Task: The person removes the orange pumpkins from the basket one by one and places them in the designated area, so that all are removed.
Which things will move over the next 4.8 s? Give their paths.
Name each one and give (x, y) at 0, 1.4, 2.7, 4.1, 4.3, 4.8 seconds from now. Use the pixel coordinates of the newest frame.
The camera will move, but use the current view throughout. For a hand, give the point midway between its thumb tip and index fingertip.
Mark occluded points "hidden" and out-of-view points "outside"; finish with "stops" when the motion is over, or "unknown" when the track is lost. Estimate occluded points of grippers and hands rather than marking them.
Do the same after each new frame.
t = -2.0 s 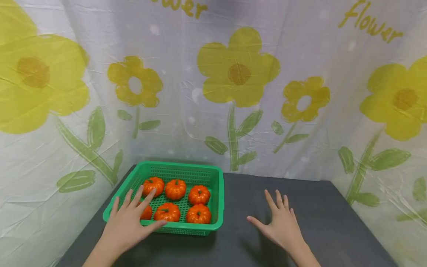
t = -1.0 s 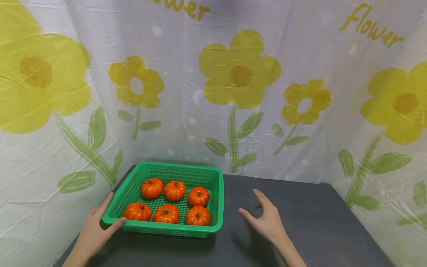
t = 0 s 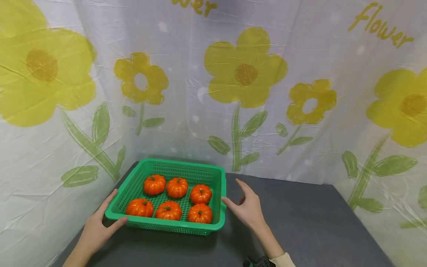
small orange pumpkin: (201, 194) (201, 194) (198, 194) (195, 185) (195, 185) (194, 189)
right hand: (226, 188) (195, 176) (193, 197) (190, 185) (193, 184) (192, 187)

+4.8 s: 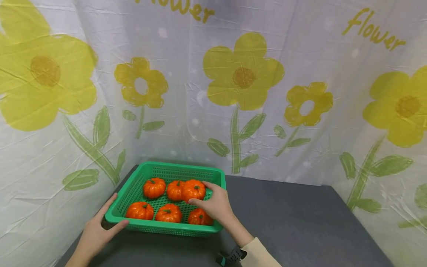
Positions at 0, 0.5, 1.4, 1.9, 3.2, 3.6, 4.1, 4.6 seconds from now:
small orange pumpkin: (193, 191) (204, 190) (247, 191) (271, 192) (311, 196) (316, 205) (318, 210) (318, 210)
right hand: (192, 189) (202, 188) (246, 191) (269, 192) (310, 196) (314, 204) (316, 209) unknown

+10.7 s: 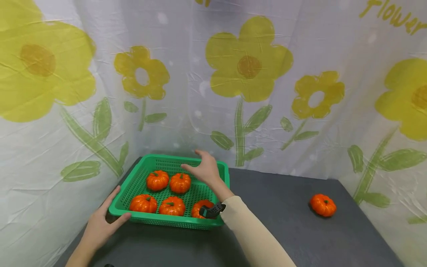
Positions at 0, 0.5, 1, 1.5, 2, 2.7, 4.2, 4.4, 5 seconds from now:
small orange pumpkin: (180, 183) (180, 183) (180, 183) (180, 184) (180, 183) (179, 183) (190, 178) (194, 178) (208, 179)
right hand: (185, 157) (183, 161) (181, 172) (181, 180) (181, 181) (179, 180) (191, 176) (195, 177) (209, 179)

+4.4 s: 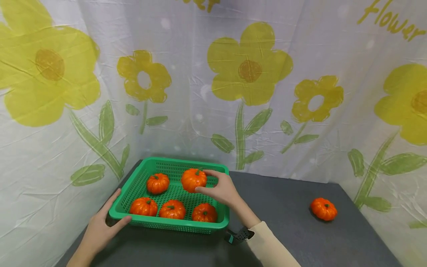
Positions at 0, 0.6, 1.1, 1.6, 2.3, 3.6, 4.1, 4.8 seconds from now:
small orange pumpkin: (194, 180) (209, 181) (225, 184) (243, 189) (267, 196) (298, 207) stops
right hand: (195, 179) (210, 181) (226, 185) (243, 190) (268, 197) (298, 208) stops

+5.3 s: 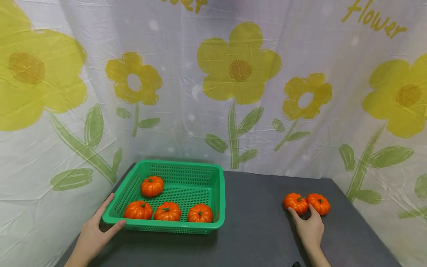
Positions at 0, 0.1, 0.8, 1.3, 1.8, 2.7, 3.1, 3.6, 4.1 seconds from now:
right hand: (295, 206) (295, 206) (297, 206) (297, 202) (290, 196) (258, 187) (239, 183) (222, 177) (208, 175)

